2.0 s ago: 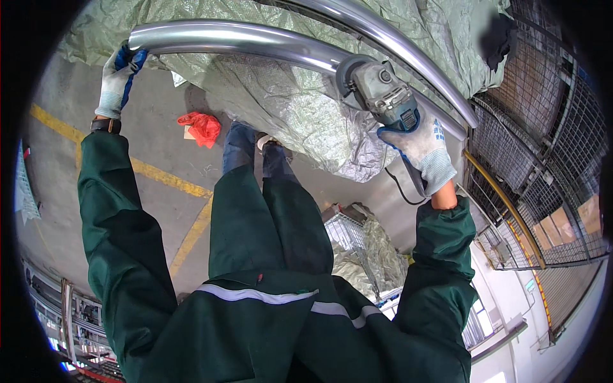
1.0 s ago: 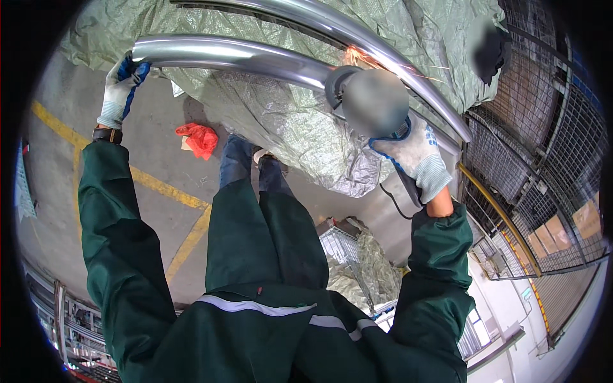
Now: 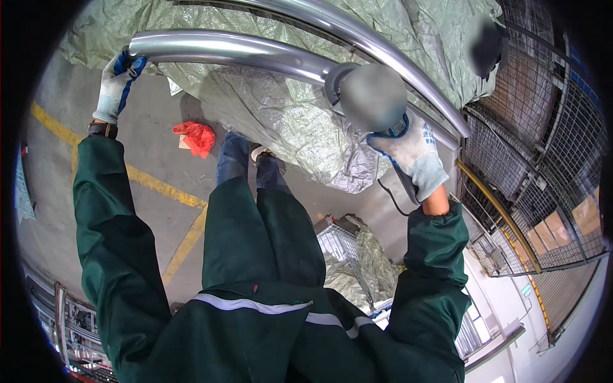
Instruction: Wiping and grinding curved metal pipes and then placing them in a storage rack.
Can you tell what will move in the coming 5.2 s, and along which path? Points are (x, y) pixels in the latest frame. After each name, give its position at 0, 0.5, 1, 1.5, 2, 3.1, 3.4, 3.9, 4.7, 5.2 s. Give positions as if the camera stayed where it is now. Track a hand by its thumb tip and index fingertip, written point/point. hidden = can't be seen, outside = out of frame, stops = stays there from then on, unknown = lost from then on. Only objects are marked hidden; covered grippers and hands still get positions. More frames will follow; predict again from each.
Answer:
angle grinder: (383, 113) (378, 115) (385, 115) (385, 117) (383, 110) (385, 107) (387, 109) (379, 106) (400, 135) (407, 210)
curved shiny metal pipe: (290, 60) (291, 59) (292, 56) (292, 55) (288, 56) (290, 56) (291, 55) (291, 57) (292, 63) (342, 78)
left hand: (138, 63)/(137, 48) (139, 60)/(138, 46) (139, 57)/(138, 43) (139, 55)/(136, 42) (138, 56)/(137, 42) (139, 56)/(139, 44) (140, 54)/(136, 42) (139, 57)/(138, 44) (137, 66)/(138, 53) (152, 65)/(146, 42)
right hand: (372, 141)/(393, 111) (373, 143)/(393, 116) (372, 139)/(395, 111) (371, 142)/(392, 116) (377, 135)/(395, 115) (381, 135)/(397, 113) (378, 137)/(396, 116) (375, 136)/(391, 117) (390, 161)/(401, 141) (392, 223)/(403, 211)

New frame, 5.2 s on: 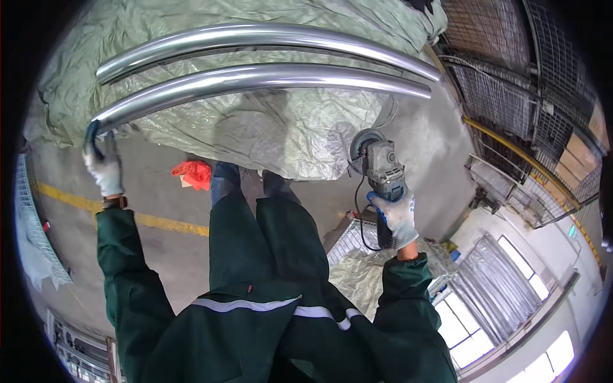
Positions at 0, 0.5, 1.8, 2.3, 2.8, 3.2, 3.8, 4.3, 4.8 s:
angle grinder: (385, 178) (402, 198) (390, 199) (389, 193) (383, 188) (378, 189) (378, 192) (381, 195) (387, 176)
curved shiny metal pipe: (263, 76) (263, 59) (239, 78) (242, 70) (241, 70) (251, 88) (252, 128) stops
curved shiny metal pipe: (268, 34) (268, 34) (268, 34) (268, 34) (268, 34) (268, 34) (278, 33) (278, 48) (249, 44)
left hand: (112, 132)/(101, 119) (274, 90)/(283, 59) (251, 103)/(264, 69) (253, 90)/(254, 60) (259, 83)/(258, 54) (268, 111)/(263, 78) (251, 54)/(269, 24) (232, 76)/(245, 44) (200, 68)/(216, 37)
right hand: (371, 196)/(384, 181) (392, 210)/(397, 201) (382, 210)/(385, 201) (379, 207)/(383, 196) (375, 206)/(380, 194) (368, 207)/(373, 195) (369, 208)/(374, 194) (371, 210)/(376, 198) (374, 194)/(379, 183)

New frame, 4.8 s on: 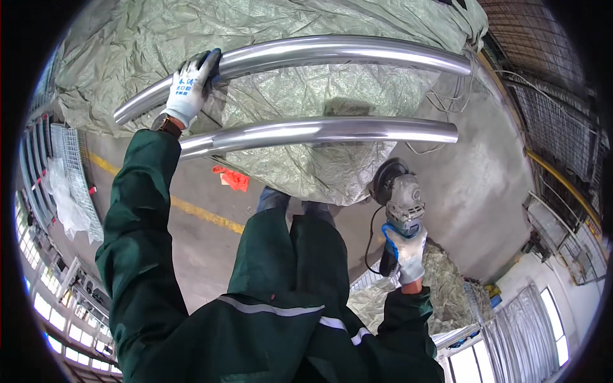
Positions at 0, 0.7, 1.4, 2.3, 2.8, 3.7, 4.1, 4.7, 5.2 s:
angle grinder: (405, 211) (416, 207) (388, 216) (343, 197) (345, 209) (407, 124) (382, 98) (382, 92) (381, 91)
curved shiny metal pipe: (278, 53) (292, 43) (273, 59) (268, 45) (281, 64) (267, 72) stops
left hand: (207, 82)/(217, 53) (275, 78)/(282, 34) (127, 116)/(120, 110) (135, 82)/(136, 88) (125, 111)/(123, 104) (190, 97)/(188, 71) stops
right hand: (385, 230)/(395, 217) (398, 227)/(407, 216) (373, 237)/(381, 222) (321, 226)/(328, 211) (324, 233)/(340, 216) (400, 158)/(422, 126) (378, 129)/(399, 96) (380, 124)/(400, 96) (381, 124)/(403, 96)

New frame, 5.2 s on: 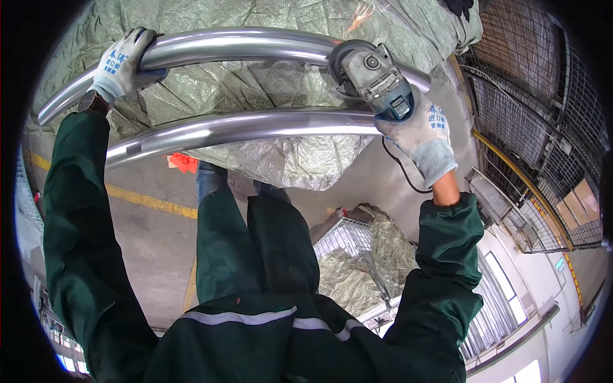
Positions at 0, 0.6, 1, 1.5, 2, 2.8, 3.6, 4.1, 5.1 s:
angle grinder: (386, 90) (395, 89) (392, 87) (395, 85) (396, 83) (397, 76) (399, 79) (402, 87) (396, 88)
right hand: (385, 124)/(404, 98) (387, 121)/(408, 97) (385, 120)/(407, 96) (386, 116)/(409, 90) (389, 111)/(407, 85) (391, 106)/(410, 94) (393, 110)/(409, 88) (392, 117)/(412, 91) (390, 120)/(405, 98)

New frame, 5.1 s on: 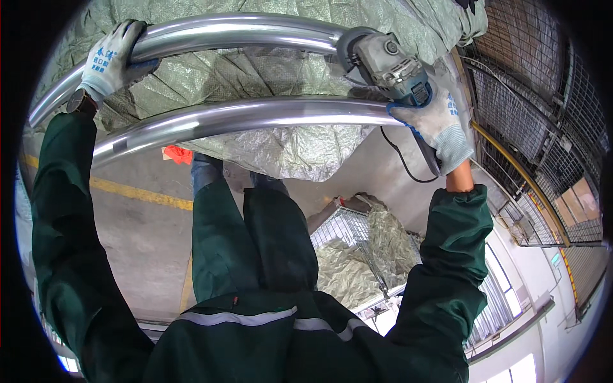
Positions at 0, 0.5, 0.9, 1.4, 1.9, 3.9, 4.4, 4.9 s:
angle grinder: (402, 79) (398, 78) (401, 80) (394, 79) (394, 78) (406, 79) (439, 130) (391, 206)
curved shiny metal pipe: (233, 30) (232, 30) (231, 30) (230, 30) (229, 30) (225, 34) (231, 34) (257, 22)
right hand: (396, 111)/(411, 89) (390, 108)/(411, 87) (389, 112)/(418, 89) (388, 108)/(404, 86) (388, 107)/(403, 82) (395, 109)/(416, 84) (426, 154)/(434, 139) (377, 224)/(388, 204)

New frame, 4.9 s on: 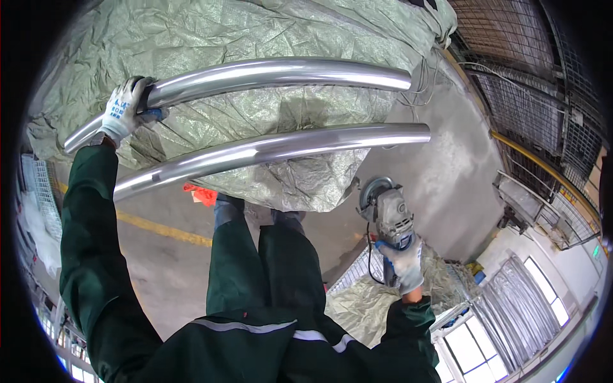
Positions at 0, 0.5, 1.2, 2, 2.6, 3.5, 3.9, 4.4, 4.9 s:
angle grinder: (395, 227) (379, 230) (375, 233) (375, 240) (348, 225) (318, 210) (302, 214) (195, 118) (179, 108)
curved shiny metal pipe: (241, 75) (241, 83) (249, 71) (228, 40) (195, 50) (168, 104) (178, 100) (177, 99) (161, 108)
left hand: (150, 115)/(148, 80) (149, 122)/(144, 93) (137, 110)/(143, 82) (120, 72)/(118, 61) (67, 132)/(66, 129) (98, 165)/(99, 162) (100, 165)/(100, 159) (102, 164)/(101, 155) (102, 166)/(100, 153)
right hand: (380, 247)/(392, 226) (363, 251)/(376, 228) (361, 252)/(373, 231) (360, 259)/(374, 242) (332, 253)/(353, 227) (304, 242)/(323, 217) (288, 246)/(307, 215) (197, 155)/(208, 112) (181, 143)/(190, 100)

